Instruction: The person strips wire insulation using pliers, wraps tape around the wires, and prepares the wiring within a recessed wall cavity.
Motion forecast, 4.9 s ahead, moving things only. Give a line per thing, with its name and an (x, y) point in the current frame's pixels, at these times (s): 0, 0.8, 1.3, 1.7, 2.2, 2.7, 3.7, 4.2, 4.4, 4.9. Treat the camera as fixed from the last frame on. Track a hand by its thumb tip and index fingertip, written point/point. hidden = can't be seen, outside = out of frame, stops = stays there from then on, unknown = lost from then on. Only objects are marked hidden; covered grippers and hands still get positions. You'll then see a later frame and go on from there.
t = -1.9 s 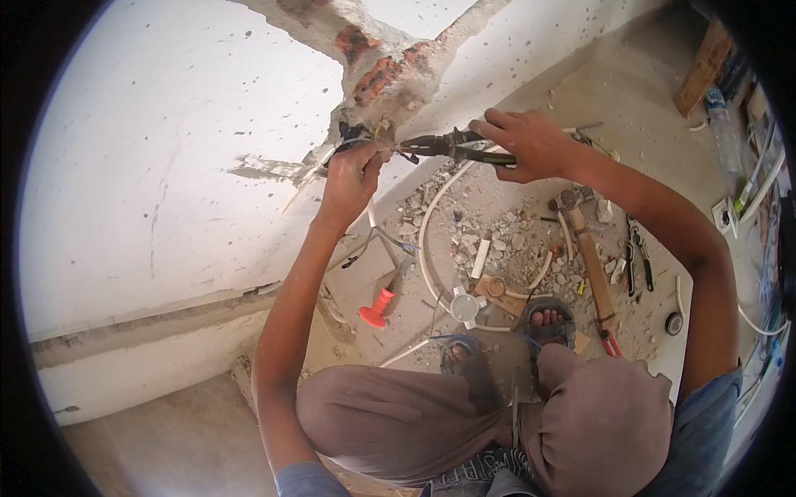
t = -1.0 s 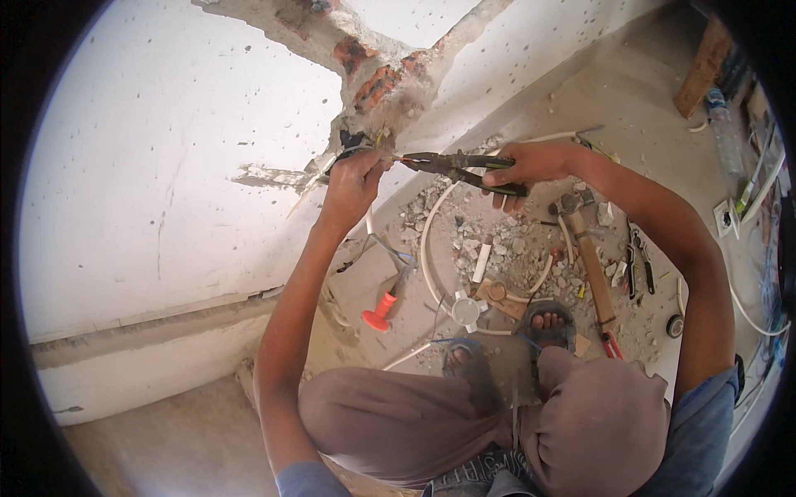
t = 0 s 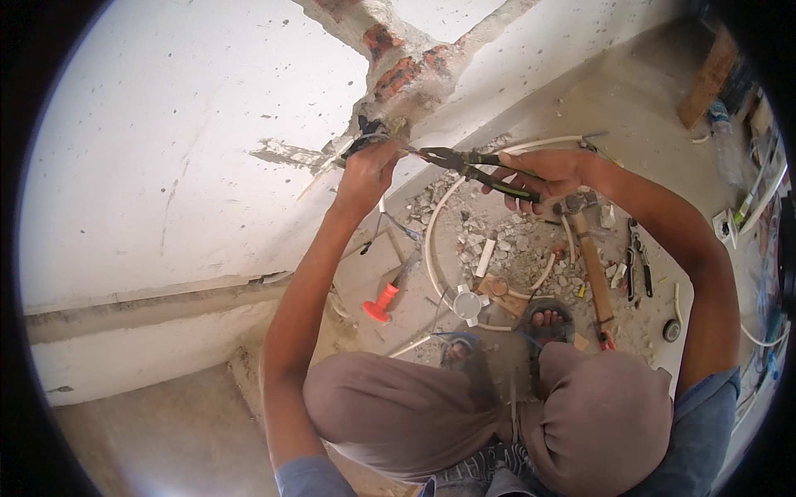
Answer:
black and green combination pliers: (469, 165) (461, 128) (462, 128) (463, 128) (469, 145) (483, 146) (471, 165) (470, 131) (472, 161) (487, 162)
right hand: (496, 166)/(490, 193) (512, 129)/(500, 117) (514, 133)/(499, 119) (513, 129)/(500, 118) (505, 164)/(505, 147) (517, 170)/(509, 152) (497, 191)/(502, 184) (503, 152)/(490, 111) (494, 185)/(494, 171) (506, 176)/(499, 175)

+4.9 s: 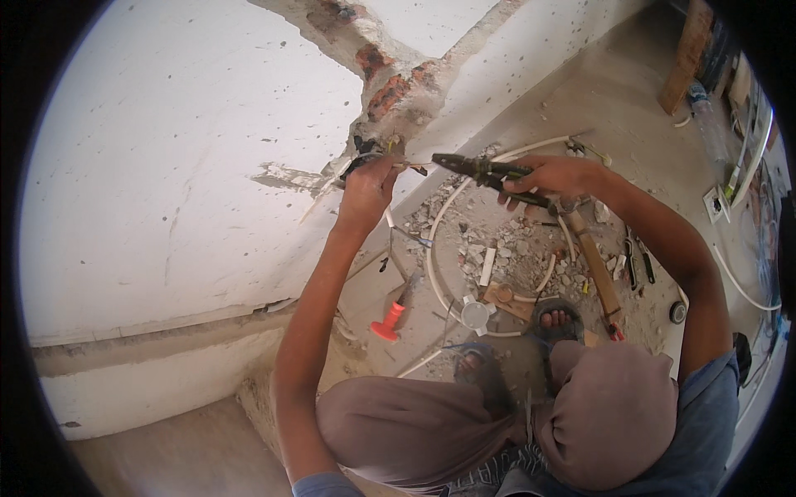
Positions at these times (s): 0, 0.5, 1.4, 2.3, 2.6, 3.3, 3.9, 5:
black and green combination pliers: (483, 171) (471, 195) (442, 176) (527, 184) (613, 192) (562, 219) (550, 194) (500, 147)
left hand: (394, 172)/(398, 159) (394, 168)/(398, 157) (397, 166)/(400, 156) (389, 175)/(395, 155) (382, 184)/(380, 162) (394, 173)/(390, 172) (374, 200)/(368, 182) (387, 181)/(382, 160)
right hand: (502, 183)/(494, 183) (483, 218)/(472, 212) (444, 207)/(447, 184) (522, 205)/(523, 208) (615, 214)/(625, 204) (572, 246)/(583, 228) (570, 221)/(567, 202) (541, 171)/(533, 155)

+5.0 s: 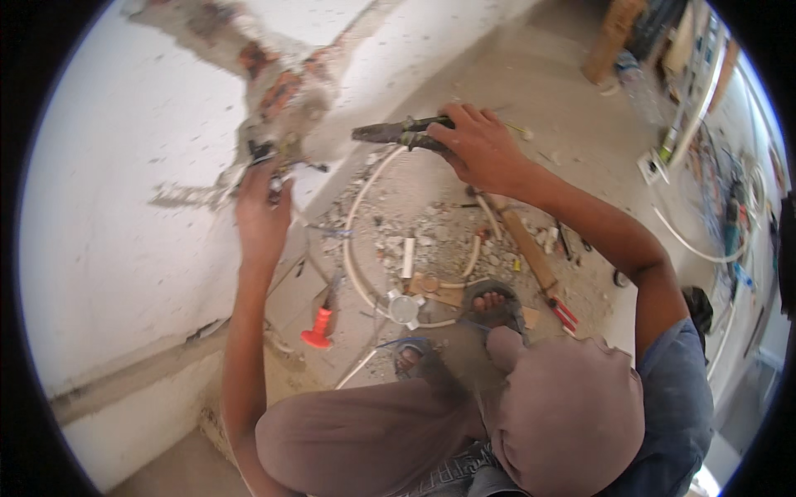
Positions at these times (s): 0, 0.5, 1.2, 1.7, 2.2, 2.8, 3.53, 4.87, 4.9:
black and green combination pliers: (408, 133) (566, 199) (571, 195) stops
roll of black electrical tape: (621, 277) (611, 261) (592, 231) (367, 239) (373, 243) (386, 220) (391, 222) (394, 240) (393, 240)
right hand: (452, 152)/(442, 137) (580, 214)/(583, 200) (599, 236)/(591, 236) (396, 203)/(380, 175) (399, 240)/(389, 218) (384, 257)/(389, 229) (388, 264)/(400, 232) (379, 264)/(393, 247) (379, 262)/(391, 246)

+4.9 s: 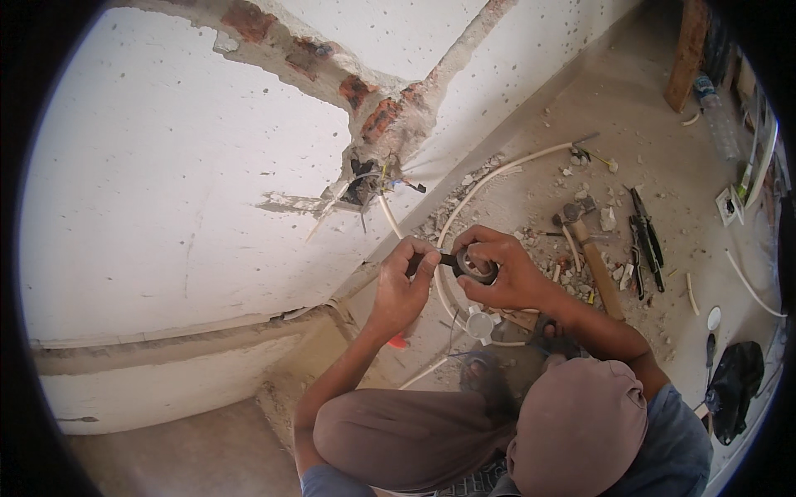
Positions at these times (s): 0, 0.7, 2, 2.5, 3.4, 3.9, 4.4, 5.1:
roll of black electrical tape: (475, 263) (486, 206) (458, 242) (482, 228) (470, 164) (433, 148) (420, 166) (416, 162)
left hand: (434, 256)/(430, 260) (405, 214)/(397, 196) (425, 240)/(421, 240) (389, 202)/(380, 202) (401, 192)/(393, 179) (394, 198)/(394, 187) (391, 210)/(399, 204) (389, 191)/(396, 197)
right hand: (461, 281)/(473, 268) (470, 206)/(471, 202) (447, 252)/(443, 236) (469, 235)/(465, 228) (454, 168)/(452, 160) (426, 166)/(416, 160) (416, 181)/(405, 179) (424, 179)/(404, 173)

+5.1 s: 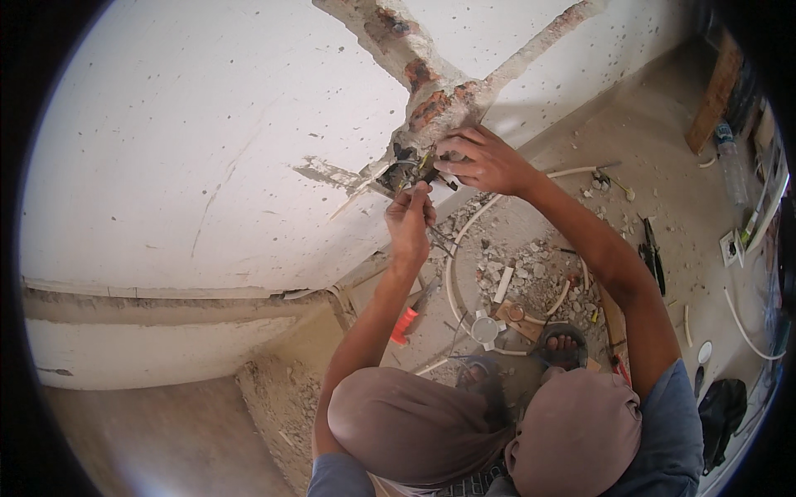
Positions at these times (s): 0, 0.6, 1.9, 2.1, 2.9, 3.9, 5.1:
roll of black electrical tape: (453, 159) (447, 199) (459, 171) (450, 190) (453, 192) (460, 181) (460, 192)
left hand: (421, 183)/(427, 190) (423, 182)/(414, 193) (432, 182)/(430, 168) (432, 181)/(431, 169) (437, 181)/(436, 167) (435, 183)/(435, 172) (436, 181)/(433, 173)
right hand: (457, 177)/(440, 167) (434, 205)/(438, 184) (462, 192)/(466, 181) (453, 201)/(454, 192) (456, 204)/(454, 177) (465, 206)/(470, 187) (493, 177)/(471, 170)

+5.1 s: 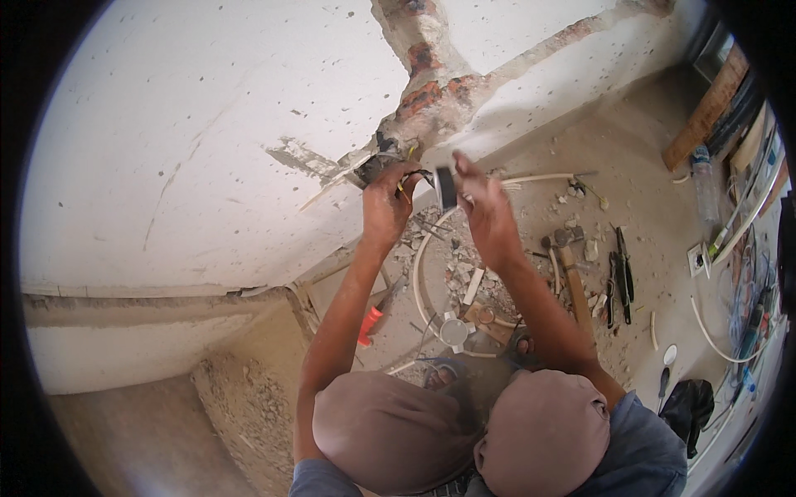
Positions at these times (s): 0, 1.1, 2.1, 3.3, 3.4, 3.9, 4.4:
roll of black electrical tape: (445, 188) (448, 191) (444, 197) (429, 142) (438, 144) (446, 188) (436, 146)
right hand: (484, 176)/(458, 166) (450, 177)/(450, 171) (439, 197)/(438, 172) (452, 157)/(436, 147) (457, 163)/(443, 148) (440, 204)/(447, 193) (444, 166)/(441, 156)

